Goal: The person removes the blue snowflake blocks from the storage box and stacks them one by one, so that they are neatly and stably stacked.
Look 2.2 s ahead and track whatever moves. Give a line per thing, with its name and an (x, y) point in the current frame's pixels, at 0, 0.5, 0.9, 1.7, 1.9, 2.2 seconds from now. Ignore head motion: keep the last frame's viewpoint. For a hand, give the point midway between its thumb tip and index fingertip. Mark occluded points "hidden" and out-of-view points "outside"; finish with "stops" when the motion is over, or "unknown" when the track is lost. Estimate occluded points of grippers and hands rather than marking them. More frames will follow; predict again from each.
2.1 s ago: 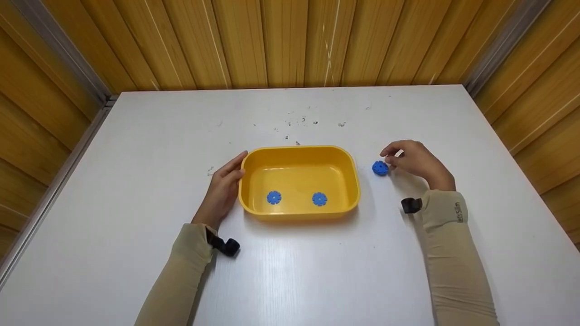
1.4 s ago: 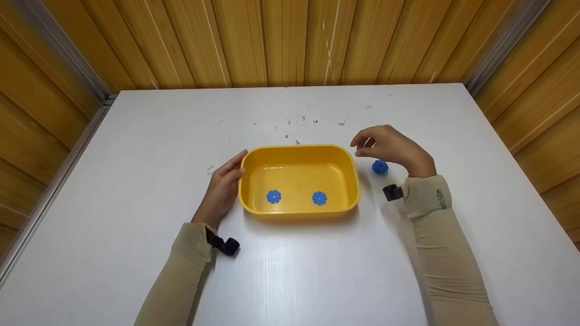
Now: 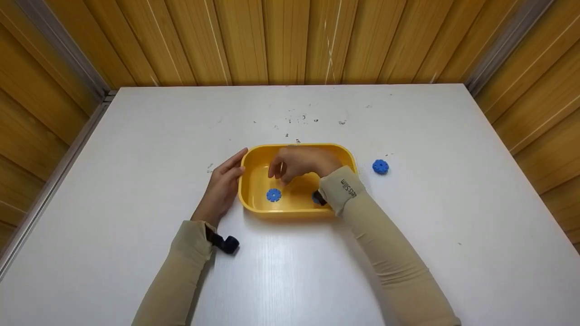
blue snowflake block: (274, 195) (274, 195) (278, 198) (291, 187) (294, 184) (299, 177)
right hand: (281, 185) (278, 196) (283, 197) (295, 186) (300, 182) (307, 175)

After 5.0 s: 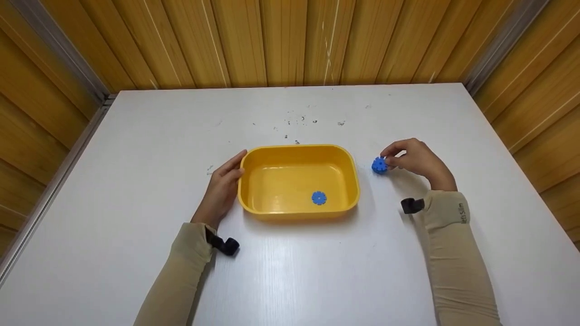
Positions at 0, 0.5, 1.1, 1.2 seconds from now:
right hand: (390, 162) (392, 163) (380, 157) (376, 157)

